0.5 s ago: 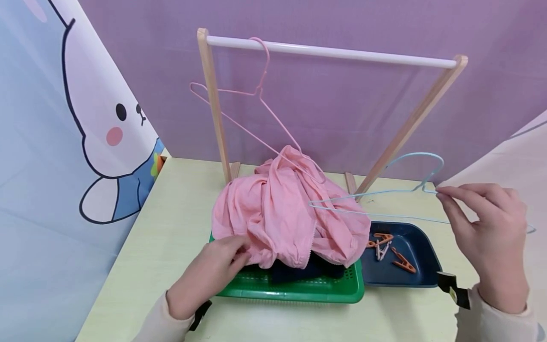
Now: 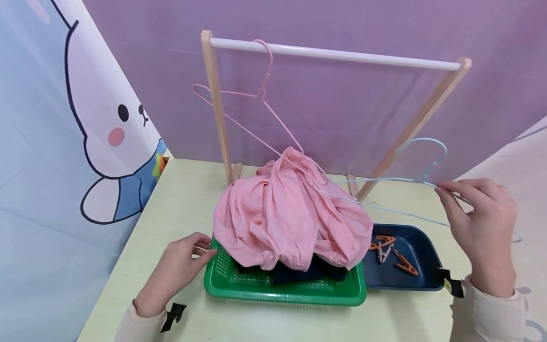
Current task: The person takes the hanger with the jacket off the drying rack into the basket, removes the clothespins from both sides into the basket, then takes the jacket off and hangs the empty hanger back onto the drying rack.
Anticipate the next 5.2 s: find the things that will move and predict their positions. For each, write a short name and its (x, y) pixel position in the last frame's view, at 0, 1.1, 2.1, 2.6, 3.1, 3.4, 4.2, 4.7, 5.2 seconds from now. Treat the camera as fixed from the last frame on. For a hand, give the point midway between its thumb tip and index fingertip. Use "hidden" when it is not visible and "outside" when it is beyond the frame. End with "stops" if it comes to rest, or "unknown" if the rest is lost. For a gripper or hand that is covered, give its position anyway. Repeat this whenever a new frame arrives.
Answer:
light blue wire hanger: (419, 193) (372, 114) (361, 121) stops
pink jacket: (291, 216) (291, 216) (291, 216) (291, 216) (292, 216) (292, 216) (279, 222) (276, 223) (274, 221)
right hand: (440, 185) (403, 108) (383, 127) (338, 186) (335, 203) (336, 197) (305, 249) (274, 273) (281, 264)

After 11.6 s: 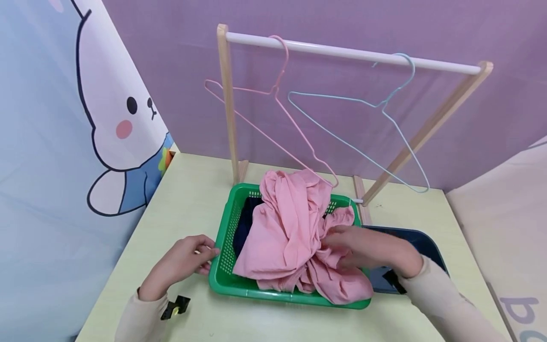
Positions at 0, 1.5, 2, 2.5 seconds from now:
right hand: (326, 256) (314, 189) (322, 250) (275, 271)

